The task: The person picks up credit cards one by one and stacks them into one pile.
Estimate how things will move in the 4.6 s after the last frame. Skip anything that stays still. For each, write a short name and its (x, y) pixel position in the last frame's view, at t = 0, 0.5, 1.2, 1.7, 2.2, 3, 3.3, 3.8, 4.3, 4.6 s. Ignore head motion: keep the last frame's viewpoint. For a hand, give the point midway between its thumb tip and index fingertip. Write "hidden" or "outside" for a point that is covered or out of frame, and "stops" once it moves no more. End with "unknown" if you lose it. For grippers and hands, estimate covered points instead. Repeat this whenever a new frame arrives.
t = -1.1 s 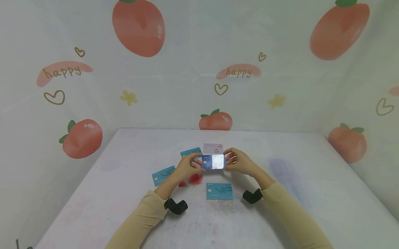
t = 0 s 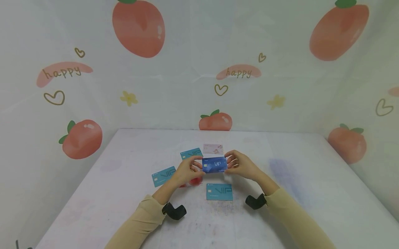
dark blue VIP card: (214, 165) (216, 166) (217, 169) (218, 171) (218, 172) (219, 175) (219, 177) (219, 178) stops
left hand: (202, 166) (203, 168) (204, 171) (205, 172) (205, 174) (206, 177) (206, 178) (206, 180) stops
right hand: (223, 166) (224, 167) (225, 170) (227, 172) (226, 173) (227, 176) (228, 177) (228, 179) stops

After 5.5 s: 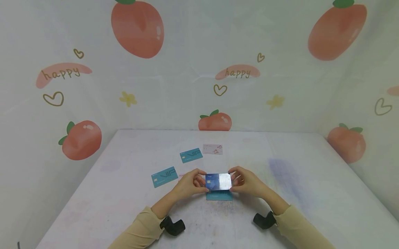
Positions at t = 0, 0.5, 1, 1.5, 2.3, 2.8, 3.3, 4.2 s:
dark blue VIP card: (219, 182) (219, 183) (220, 184) (219, 185) (219, 187) (219, 188) stops
left hand: (206, 184) (206, 185) (206, 186) (206, 188) (206, 189) (206, 190) (206, 191) (206, 194)
right hand: (228, 183) (228, 184) (228, 186) (228, 188) (229, 190) (228, 191) (228, 193) (228, 194)

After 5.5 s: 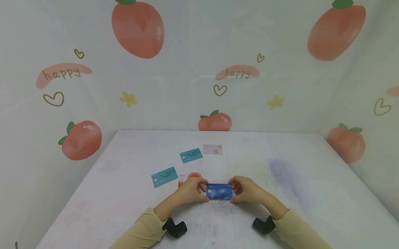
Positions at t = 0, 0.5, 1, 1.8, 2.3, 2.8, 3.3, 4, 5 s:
left hand: (207, 193) (207, 193) (207, 194) (206, 193) (204, 191) (201, 187) (190, 182) (178, 181) (177, 181)
right hand: (228, 194) (228, 195) (228, 195) (228, 194) (227, 189) (219, 184) (207, 180) (196, 180) (197, 181)

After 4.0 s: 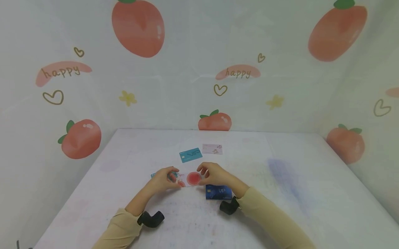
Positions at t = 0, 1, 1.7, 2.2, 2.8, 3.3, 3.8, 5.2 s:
pale pink card with red circles: (190, 179) (190, 179) (190, 179) (190, 179) (189, 175) (190, 173) (192, 172) (198, 174)
left hand: (177, 181) (177, 181) (177, 182) (178, 182) (176, 177) (178, 174) (180, 174) (186, 176)
right hand: (196, 179) (197, 181) (197, 180) (197, 180) (197, 176) (198, 174) (200, 174) (206, 175)

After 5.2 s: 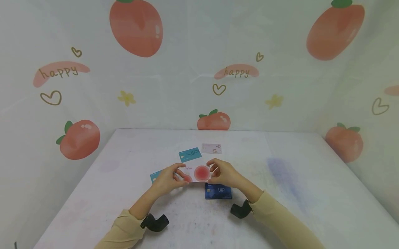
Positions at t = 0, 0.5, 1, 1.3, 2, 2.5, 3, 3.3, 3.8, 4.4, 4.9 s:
pale pink card with red circles: (198, 174) (201, 175) (203, 176) (204, 176) (208, 177) (210, 178) (212, 179) (214, 179) (215, 180) stops
left hand: (185, 176) (187, 176) (190, 177) (192, 178) (195, 178) (197, 180) (200, 181) (201, 181) (202, 182) stops
right hand: (205, 175) (208, 176) (212, 176) (213, 177) (216, 179) (218, 180) (221, 181) (222, 181) (223, 182) stops

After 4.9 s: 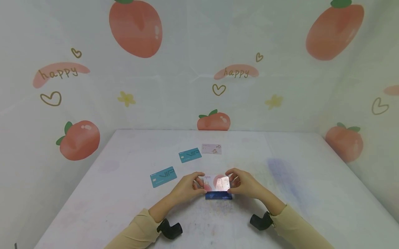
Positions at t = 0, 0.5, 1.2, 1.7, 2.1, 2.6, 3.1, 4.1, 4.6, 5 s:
pale pink card with red circles: (217, 183) (217, 184) (218, 186) (218, 186) (218, 187) (218, 188) stops
left hand: (204, 185) (204, 186) (205, 188) (205, 189) (206, 189) (206, 191) stops
right hand: (225, 185) (225, 187) (227, 188) (227, 189) (228, 190) (228, 192) stops

